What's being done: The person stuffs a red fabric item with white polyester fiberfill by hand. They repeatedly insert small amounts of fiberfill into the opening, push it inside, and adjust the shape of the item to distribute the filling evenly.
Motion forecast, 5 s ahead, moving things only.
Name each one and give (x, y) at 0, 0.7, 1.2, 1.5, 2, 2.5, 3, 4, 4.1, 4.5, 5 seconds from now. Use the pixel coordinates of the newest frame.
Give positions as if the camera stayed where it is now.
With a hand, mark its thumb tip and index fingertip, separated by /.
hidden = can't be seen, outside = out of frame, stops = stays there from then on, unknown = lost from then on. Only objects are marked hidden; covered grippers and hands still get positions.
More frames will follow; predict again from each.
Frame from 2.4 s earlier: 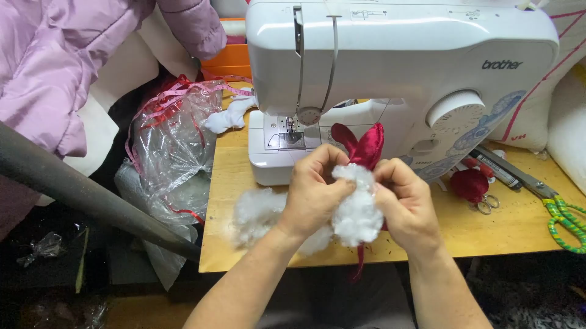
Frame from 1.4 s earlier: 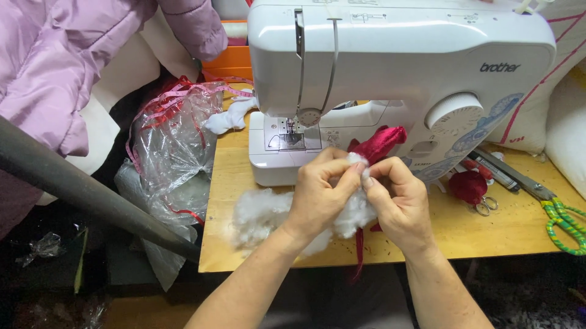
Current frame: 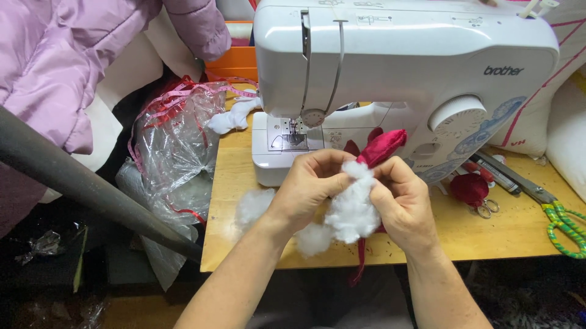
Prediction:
red velvet fabric toy: (377, 154) (380, 150) (375, 155) (379, 150) (373, 148) (374, 151) (368, 145) (367, 152) (368, 150) (372, 149) (369, 155)
wad of white fiberfill: (353, 205) (361, 197) (348, 187) (363, 188) (357, 189) (363, 191) (353, 187) (354, 193) (356, 194) (358, 187) (345, 182)
left hand: (361, 178)/(360, 159) (351, 203)/(372, 171) (344, 183)/(343, 159) (353, 183)/(364, 177) (361, 170)/(359, 183) (353, 171)/(365, 175) (346, 175)/(372, 163) (349, 167)/(344, 155) (352, 167)/(350, 170) (365, 195)/(376, 175) (347, 177)/(341, 156)
right hand: (368, 185)/(363, 183) (377, 177)/(373, 178) (363, 186)/(357, 186) (372, 183)/(367, 184) (368, 180)/(362, 181) (371, 178)/(367, 179) (367, 172)/(364, 172) (366, 181)/(365, 184) (369, 183)/(367, 186) (368, 179)/(365, 178) (361, 186)/(358, 189)

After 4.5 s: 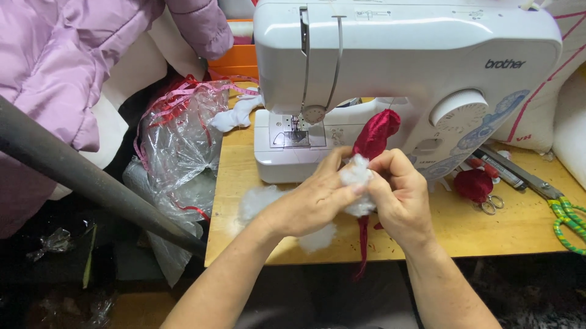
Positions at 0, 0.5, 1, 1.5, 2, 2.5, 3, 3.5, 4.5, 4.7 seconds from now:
red velvet fabric toy: (372, 144) (368, 150) (371, 145) (377, 144) (387, 135) (380, 133) (371, 140) (368, 144) (385, 137) (380, 141)
wad of white fiberfill: (358, 183) (345, 178) (355, 178) (351, 166) (371, 167) (365, 159) (364, 167) (352, 173) (368, 169) (364, 171)
left hand: (364, 190)/(376, 170) (347, 173)/(341, 152) (337, 201)/(369, 169) (344, 176)/(352, 148) (356, 192)/(370, 184) (359, 168)/(351, 187) (348, 170)/(359, 173) (354, 171)/(353, 147) (348, 182)/(380, 158) (347, 185)/(378, 160)
right hand: (368, 174)/(365, 174) (361, 182)/(358, 184) (371, 175)/(366, 178) (373, 177)/(370, 181) (380, 173)/(375, 175) (372, 175)/(368, 178) (371, 178)/(364, 181) (370, 180)/(366, 182) (385, 169)/(385, 170) (381, 171)/(381, 174)

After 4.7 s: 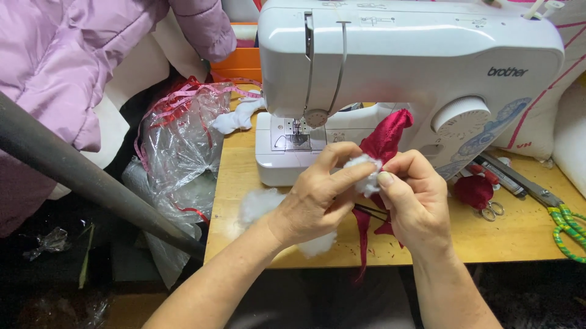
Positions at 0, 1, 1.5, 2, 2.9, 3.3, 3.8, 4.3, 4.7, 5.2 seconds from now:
red velvet fabric toy: (383, 144) (380, 139) (381, 186) (379, 181) (370, 192) (376, 182) (364, 189) (355, 186) (354, 193) (378, 181)
wad of white fiberfill: (366, 175) (370, 162) (361, 164) (352, 175) (355, 179) (348, 193) (335, 191) (320, 180) (336, 190) (353, 174)
left hand: (349, 188)/(381, 163) (341, 179)/(372, 162) (360, 178)/(368, 176) (353, 178)/(351, 165) (368, 208)/(369, 188) (348, 205)/(351, 183) (353, 199)/(354, 173) (338, 182)/(338, 153) (355, 194)/(340, 183) (350, 194)/(358, 184)
right hand: (383, 174)/(383, 177) (379, 169)/(376, 171) (382, 166)/(382, 154) (370, 182)/(371, 159) (368, 180)/(362, 175) (368, 191)/(368, 169) (351, 200)/(350, 174) (391, 194)/(381, 175) (355, 195)/(364, 155) (386, 174)/(373, 165)

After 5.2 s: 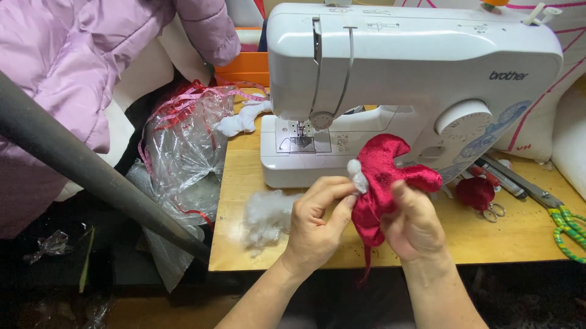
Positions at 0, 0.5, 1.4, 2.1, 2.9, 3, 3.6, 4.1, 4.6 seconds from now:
red velvet fabric toy: (383, 183) (372, 186) (373, 209) (363, 199) (365, 201) (366, 196) (370, 233) (396, 213) (399, 233)
wad of white fiberfill: (357, 176) (351, 191) (380, 195) (383, 191) hidden hidden hidden (434, 198) (413, 213)
left hand: (355, 196)/(363, 186) (354, 188)/(348, 172) (358, 182)/(367, 176) (382, 204)/(373, 190) (396, 204)/(382, 208) (394, 202)/(392, 204) (394, 195)/(378, 207) (390, 200)/(395, 175) (406, 208)/(410, 202)
right hand: (390, 176)/(377, 167) (375, 180)/(386, 165) (391, 194)/(394, 186) (383, 208)/(350, 195) (374, 229)/(361, 215) (370, 224)/(354, 196) (387, 245)/(381, 249) (403, 210)/(406, 194) (377, 242)/(375, 237)

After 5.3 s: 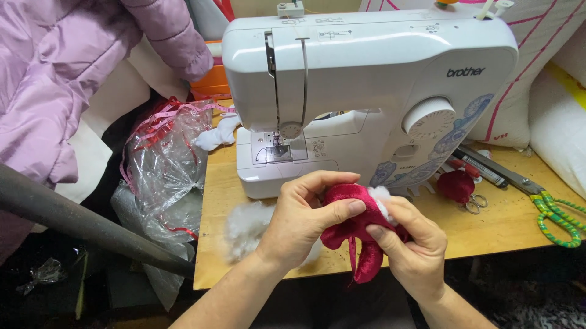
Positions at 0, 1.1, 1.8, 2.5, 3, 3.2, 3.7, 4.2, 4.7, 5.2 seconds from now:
red velvet fabric toy: (357, 222) (355, 217) (336, 234) (337, 212) (334, 211) (340, 205) (364, 221) (387, 241) (359, 181) (377, 169)
wad of white fiberfill: (381, 201) (369, 198) (354, 228) (357, 196) (353, 200) (353, 198) (357, 203) (379, 219) (331, 162) (353, 183)
left hand: (361, 205)/(357, 180) (343, 205)/(342, 185) (351, 195)/(345, 196) (340, 197)/(333, 176) (335, 199)/(324, 185) (329, 218)/(346, 166) (337, 205)/(353, 196) (353, 244)/(350, 239) (357, 210)/(351, 196) (374, 223)/(377, 197)
right hand: (371, 228)/(373, 208) (364, 229)/(384, 186) (356, 247)/(333, 228) (368, 216)/(356, 214) (351, 226)/(374, 229) (362, 224)/(376, 215) (381, 219)/(389, 213) (404, 227)/(406, 222) (484, 222)/(386, 163) (375, 186)/(376, 160)

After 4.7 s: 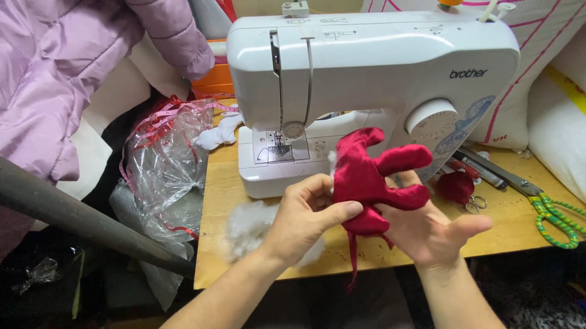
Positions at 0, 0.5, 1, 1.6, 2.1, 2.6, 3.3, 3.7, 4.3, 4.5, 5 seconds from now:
red velvet fabric toy: (362, 179) (379, 168) (373, 173) (369, 180) (341, 198) (341, 201) (352, 196) (342, 198) (335, 186) (347, 184) (353, 184)
wad of white fiberfill: (333, 161) (355, 182) (334, 172) (344, 201) (326, 231) (343, 226) (380, 200) hidden hidden hidden hidden
left hand: (360, 208)/(354, 194) (376, 221)/(379, 195) (357, 201)/(348, 200) (351, 217)/(349, 210) (332, 199)/(317, 177) (333, 201)/(320, 178) (329, 188)/(318, 170) (337, 193)/(332, 180) (353, 199)/(366, 189) (355, 199)/(349, 193) (371, 200)/(356, 203)
right hand: (486, 220)/(388, 162) (377, 185)/(377, 159) (351, 232)/(396, 146) (377, 188)/(386, 173) (334, 228)/(342, 189) (356, 221)/(339, 182) (370, 205)/(380, 199) (360, 212)/(354, 209) (337, 235)/(345, 204) (344, 228)/(343, 203) (356, 226)/(347, 197)

